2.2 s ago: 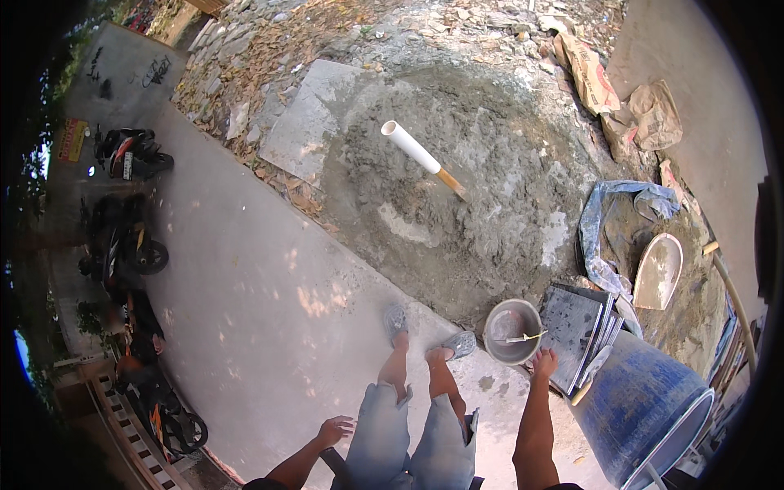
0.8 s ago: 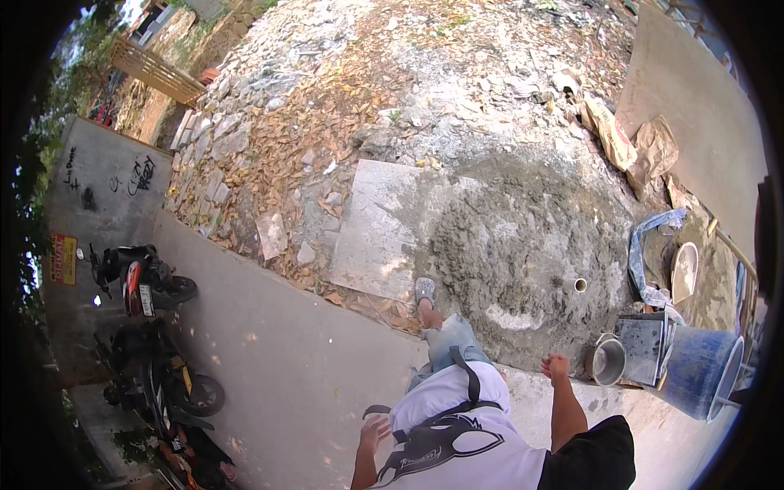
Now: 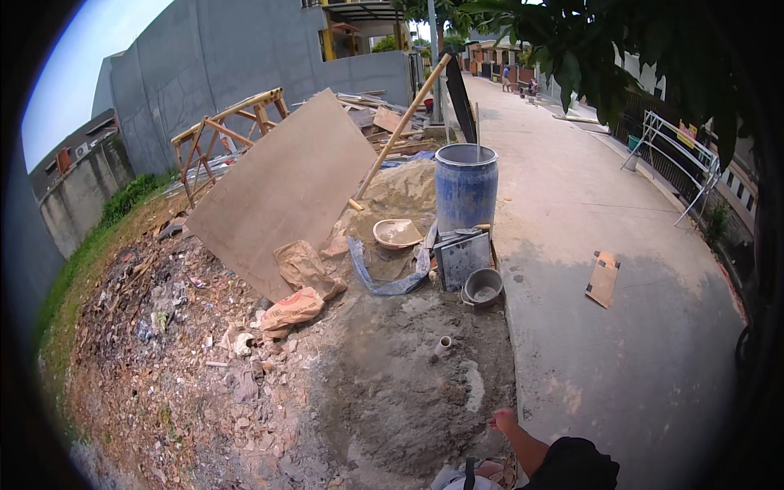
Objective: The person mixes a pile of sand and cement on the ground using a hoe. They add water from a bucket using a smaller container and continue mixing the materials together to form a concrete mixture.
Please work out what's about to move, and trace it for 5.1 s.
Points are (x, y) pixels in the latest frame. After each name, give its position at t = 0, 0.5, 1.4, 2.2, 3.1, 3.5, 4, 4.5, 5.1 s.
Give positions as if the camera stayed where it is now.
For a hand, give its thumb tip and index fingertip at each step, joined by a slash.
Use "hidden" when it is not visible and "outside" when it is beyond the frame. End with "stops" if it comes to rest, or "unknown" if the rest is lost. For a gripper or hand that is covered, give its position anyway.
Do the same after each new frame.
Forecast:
hoe with wooden handle and white pipe grip: (441, 350) (441, 350) (423, 379) (406, 431) (419, 481) (430, 456) (454, 457) (458, 480) (411, 477)
left hand: (387, 489)/(385, 486) (342, 461)/(342, 457) (402, 416)/(394, 413) (394, 484)/(387, 483) outside outside outside outside outside/(336, 484)
right hand: (492, 417)/(489, 418) outside outside (400, 410)/(405, 414) (404, 465)/(406, 467) (415, 441)/(417, 443) (434, 433)/(436, 435) (447, 454)/(449, 457) (416, 460)/(416, 464)

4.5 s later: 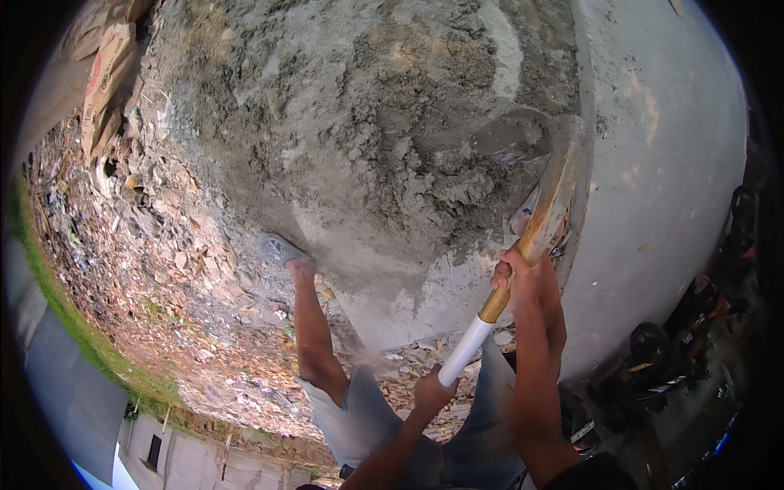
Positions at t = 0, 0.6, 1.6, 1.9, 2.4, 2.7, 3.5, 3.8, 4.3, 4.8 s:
hoe with wooden handle and white pipe grip: (516, 269) (430, 285) (414, 311) (375, 346) (362, 262) (393, 287) (314, 207) (387, 263) (416, 281) (378, 258)
left hand: (459, 376)/(445, 368) (332, 391)/(320, 373) (292, 392)/(267, 377) (226, 362)/(226, 367) (206, 240)/(175, 207) (81, 232)/(59, 163) (47, 228)/(46, 164) unknown
right hand: (507, 245)/(512, 251) (436, 249)/(439, 259) (467, 257)/(466, 269) (404, 329)/(404, 335) (359, 264)/(359, 268) (383, 295)/(381, 298) (314, 210)/(314, 216) (374, 272)/(371, 277) (424, 277)/(425, 281) (414, 265)/(409, 266)

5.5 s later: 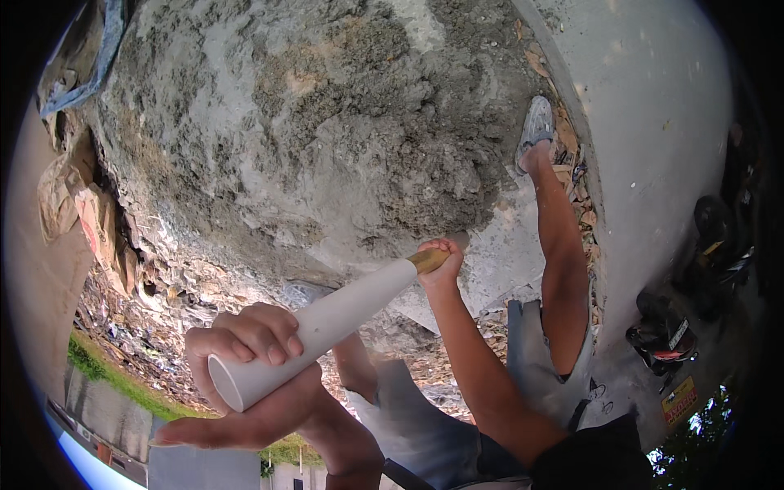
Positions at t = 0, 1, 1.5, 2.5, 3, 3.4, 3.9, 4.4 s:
hoe with wooden handle and white pipe grip: (424, 261) (496, 221) (374, 293) (423, 303) (519, 224) (442, 276) (475, 277) (438, 255)
left hand: (159, 438)/(234, 353) (417, 227)/(417, 236) (199, 396)/(205, 398) (242, 365)/(251, 368) (534, 129)/(529, 144) (230, 448)/(250, 455) (379, 298)/(390, 291) (487, 346)/(477, 346)
right hand: (446, 238)/(446, 243) (500, 218)/(498, 220) (386, 261)/(394, 260) (465, 272)/(465, 277) (501, 224)/(498, 224) (459, 229)/(456, 239) (436, 277)/(461, 270) (413, 253)/(419, 255)

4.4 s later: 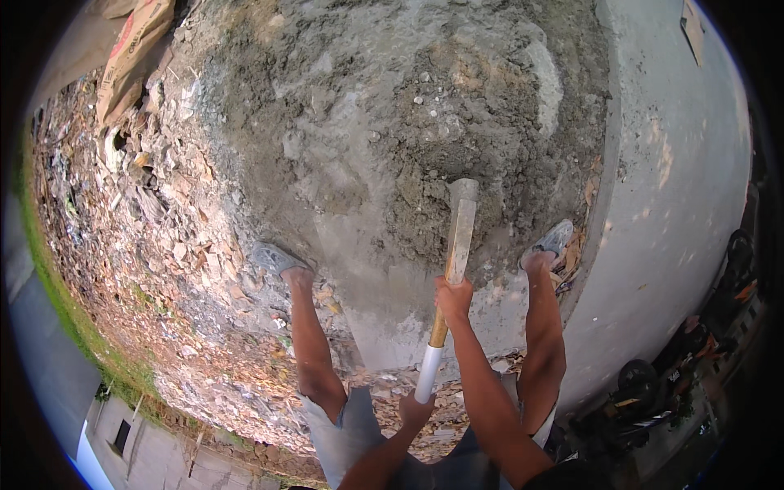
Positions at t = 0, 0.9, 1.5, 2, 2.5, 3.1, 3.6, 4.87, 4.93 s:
hoe with wooden handle and white pipe grip: (450, 293) (446, 204) (384, 187) (530, 221) (536, 292) (525, 229) (453, 207) (474, 208) (472, 225)
left hand: (435, 395)/(423, 392) (452, 326)/(444, 326) (441, 314)/(437, 320) (477, 348)/(462, 340) (457, 377)/(444, 370) (458, 335)/(445, 330) (451, 329)/(441, 327) (457, 330)/(440, 331) (445, 357)/(430, 356)
right hand: (439, 277)/(443, 281) (406, 183)/(413, 190) (340, 152)/(355, 152) (511, 169)/(516, 177) (533, 251)/(536, 258) (507, 187)/(509, 193) (403, 172)/(412, 173) (472, 171)/(484, 170) (462, 206)/(484, 199)

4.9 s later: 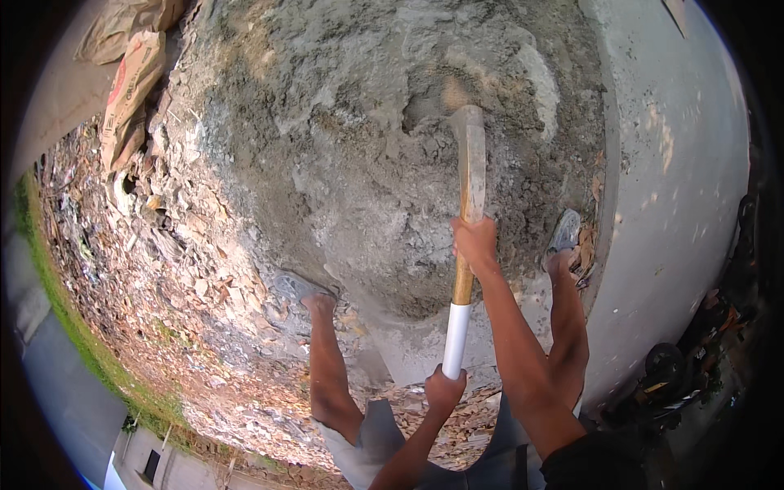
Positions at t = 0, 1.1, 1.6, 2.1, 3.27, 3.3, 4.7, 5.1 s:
hoe with wooden handle and white pipe grip: (468, 239) (483, 266) (567, 52) (499, 185) (504, 244) (500, 259) (471, 281) (564, 235)
left hand: (464, 367)/(449, 367) (438, 386)/(421, 382) (602, 172)/(598, 183) (507, 318)/(502, 327) (499, 384)/(492, 392) (489, 402)/(481, 407) (457, 390)/(446, 388) (492, 372)/(473, 358)
right hand: (454, 226)/(474, 214) (482, 239)/(483, 240) (538, 33)/(547, 27) (485, 160)/(500, 147) (491, 224)/(503, 213) (487, 234)/(500, 223) (460, 263)/(464, 265) (575, 177)/(581, 188)

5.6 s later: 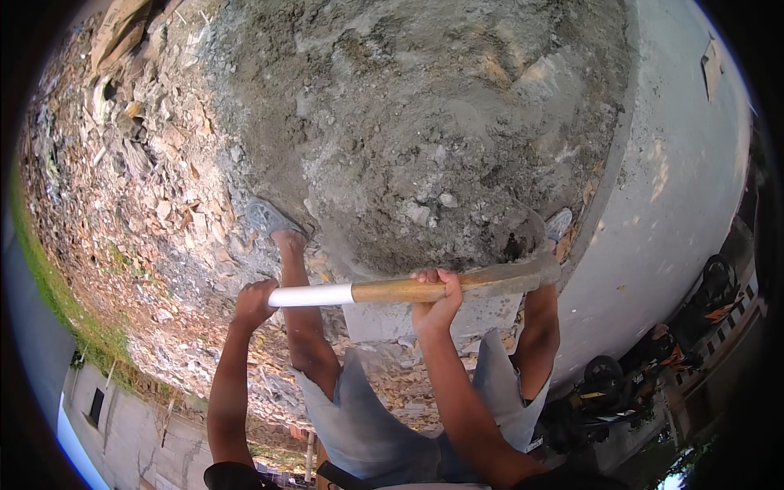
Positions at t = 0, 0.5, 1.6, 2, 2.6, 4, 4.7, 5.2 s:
hoe with wooden handle and white pipe grip: (410, 290) (489, 235) (460, 293) (518, 189) (560, 230) (404, 343) (548, 191) (462, 286)
left hand: (276, 304)/(273, 294) (424, 368)/(409, 353) (557, 396)/(554, 391) (516, 353)/(507, 340) (470, 342)/(461, 331) (254, 326)/(253, 318) (448, 294)/(438, 280) (405, 402)/(395, 393)
right hand: (443, 277)/(446, 283) (497, 186)/(503, 193) (413, 266)/(417, 266) (465, 152)/(469, 149) (565, 194)/(568, 188) (437, 329)/(444, 327) (571, 147)/(574, 152) (471, 259)/(474, 264)

